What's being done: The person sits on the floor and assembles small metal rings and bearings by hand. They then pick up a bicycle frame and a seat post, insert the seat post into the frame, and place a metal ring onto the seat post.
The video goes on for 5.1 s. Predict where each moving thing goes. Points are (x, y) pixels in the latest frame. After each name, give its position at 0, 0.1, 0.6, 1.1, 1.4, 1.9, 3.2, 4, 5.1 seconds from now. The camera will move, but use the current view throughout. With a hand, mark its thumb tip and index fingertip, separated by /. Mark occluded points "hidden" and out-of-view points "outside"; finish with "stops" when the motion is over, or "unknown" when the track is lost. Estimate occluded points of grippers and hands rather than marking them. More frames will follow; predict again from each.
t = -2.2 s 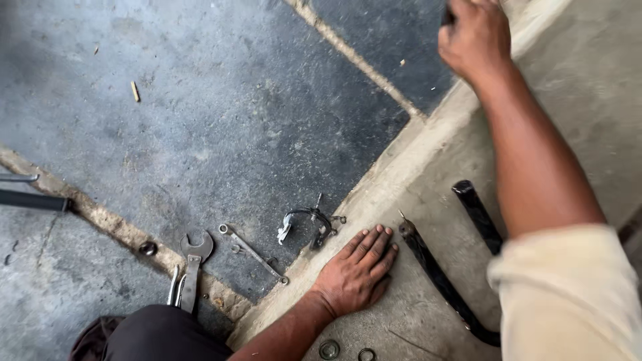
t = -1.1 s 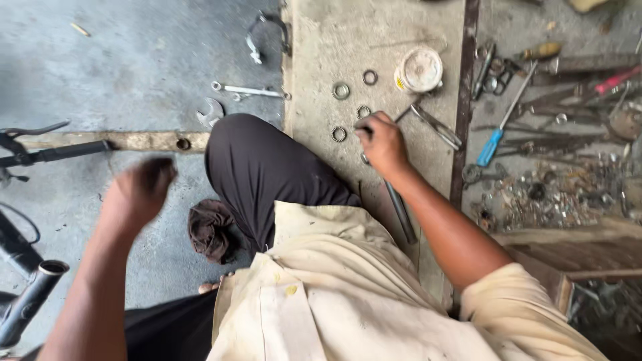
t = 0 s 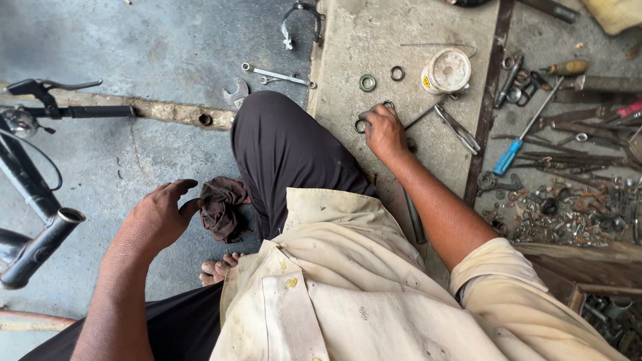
dark maroon rag: (224, 208) (224, 208) (224, 199) (202, 213) (192, 219) (185, 212) stops
left hand: (199, 202)/(192, 184) (197, 204)/(189, 189) (211, 211)/(204, 205) (175, 211)/(178, 201) (196, 212)/(164, 213) (219, 204)/(207, 199) (235, 209)/(225, 201) (236, 209)/(227, 200) (231, 214)/(223, 207)
right hand: (369, 124)/(363, 116) (371, 123)/(365, 112) (384, 132)/(382, 118) (214, 233)/(206, 226) (356, 125)/(351, 113) (389, 104)/(390, 97) (395, 99)/(395, 95) (390, 97)/(394, 97) (372, 122)/(364, 117)

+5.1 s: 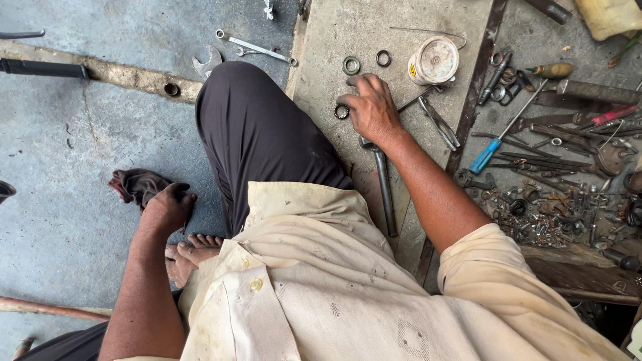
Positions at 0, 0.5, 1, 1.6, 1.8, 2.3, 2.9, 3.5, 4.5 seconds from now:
dark maroon rag: (142, 188) (142, 187) (143, 186) (142, 187) (144, 186) (183, 170) (181, 157) (169, 143) (236, 158)
left hand: (193, 197)/(185, 188) (195, 195)/(186, 185) (194, 195)/(186, 186) (196, 195)/(187, 184) (182, 196)/(152, 179) (134, 172)/(137, 176) (95, 201)/(109, 184) (55, 237)/(96, 231) outside
right hand: (352, 109)/(343, 102) (357, 113)/(346, 104) (350, 114)/(339, 104) (382, 98)/(382, 84) (380, 102)/(381, 84) (217, 140)/(202, 111) (124, 227)/(108, 221) (133, 232)/(108, 221) outside/(21, 229)

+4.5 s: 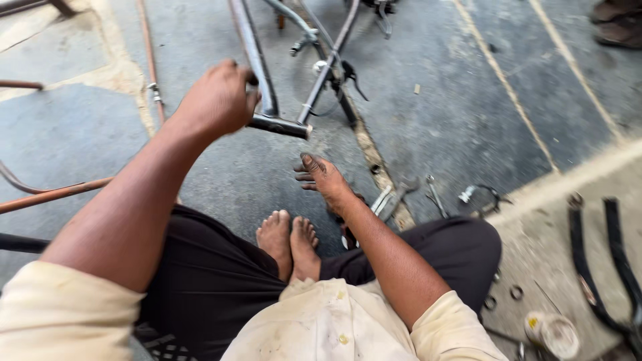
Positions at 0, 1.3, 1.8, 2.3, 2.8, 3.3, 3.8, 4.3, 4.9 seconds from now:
black bicycle frame: (281, 70) (315, 33) (313, 40) (318, 29) (309, 28) (305, 39) (300, 34) (284, 10) (279, 23)
left hand: (258, 95)/(251, 82) (386, 28)/(374, 20) (391, 19)/(384, 18) outside/(380, 4) outside outside outside outside outside
right hand: (305, 158)/(302, 157) (337, 151)/(326, 152) (338, 157)/(332, 150) (343, 129)/(336, 131) (330, 126)/(331, 124) (334, 124)/(336, 120) (327, 107)/(335, 93) (318, 78)/(336, 48) (301, 97)/(322, 61)

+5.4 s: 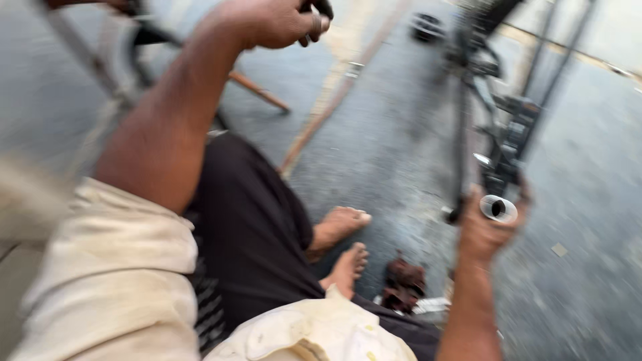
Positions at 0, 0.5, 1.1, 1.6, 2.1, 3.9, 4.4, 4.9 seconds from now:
black bicycle frame: (497, 105) (504, 84) (508, 91) (511, 69) (508, 98) (456, 173) stops
black bicycle fork with long steerer tube: (143, 40) (128, 31) (134, 22) (145, 43) (231, 60) hidden hidden hidden
left hand: (321, 19)/(320, 20) (183, 53)/(179, 66) (191, 42)/(187, 39) (197, 62)/(194, 60) (265, 94)/(266, 84) unknown
right hand: (476, 188)/(521, 175) (471, 191)/(515, 183) (467, 180)/(512, 169) (466, 190)/(511, 183) (473, 198)/(520, 190) outside outside outside

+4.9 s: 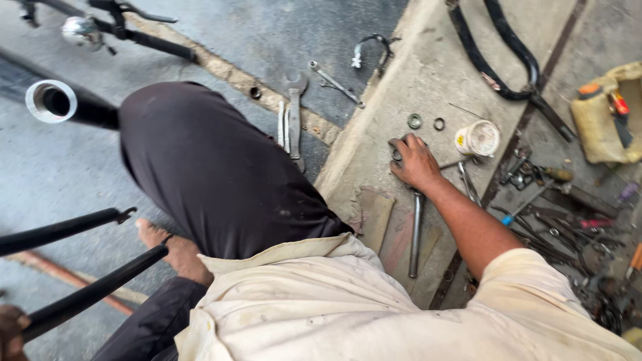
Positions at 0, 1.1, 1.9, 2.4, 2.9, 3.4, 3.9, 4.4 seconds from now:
black bicycle frame: (50, 98) (50, 98) (50, 98) (50, 98) (50, 98) outside outside (2, 33)
metal ball bearing ring: (396, 155) hidden hidden outside outside outside outside (19, 242)

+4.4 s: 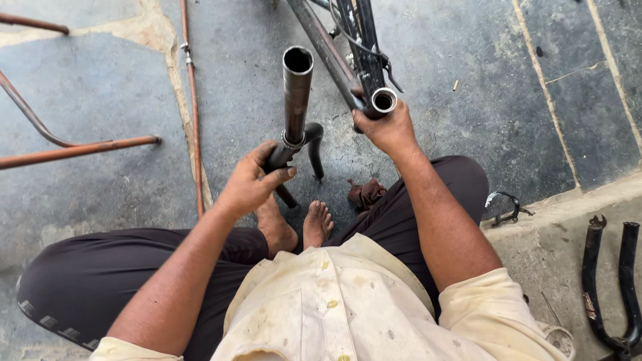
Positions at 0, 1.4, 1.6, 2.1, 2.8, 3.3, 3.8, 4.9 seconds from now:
black bicycle frame: (351, 45) outside outside outside outside (350, 2) (348, 27) outside
black bicycle fork with long steerer tube: (291, 148) (296, 135) (296, 135) (296, 135) (296, 135) (300, 131) (297, 129) (321, 101)
metal ball bearing ring: (293, 140) hidden hidden hidden (297, 122) (298, 122) (298, 122) (322, 91)
metal ball bearing ring: hidden hidden hidden hidden (301, 23) (302, 120) (298, 117) (323, 86)
left hand: (292, 173)/(287, 154) (342, 142)/(355, 134) (354, 124)/(359, 120) (333, 126)/(339, 123) (314, 53)/(294, 21) (308, 129)/(302, 100) (304, 148)/(294, 140) (326, 114)/(313, 107)
right hand: (355, 114)/(355, 93) (350, 110)/(357, 102) (346, 106)/(360, 99) (351, 103)/(354, 92) (352, 117)/(349, 95) (355, 118)/(353, 96) (343, 106)/(356, 107) outside

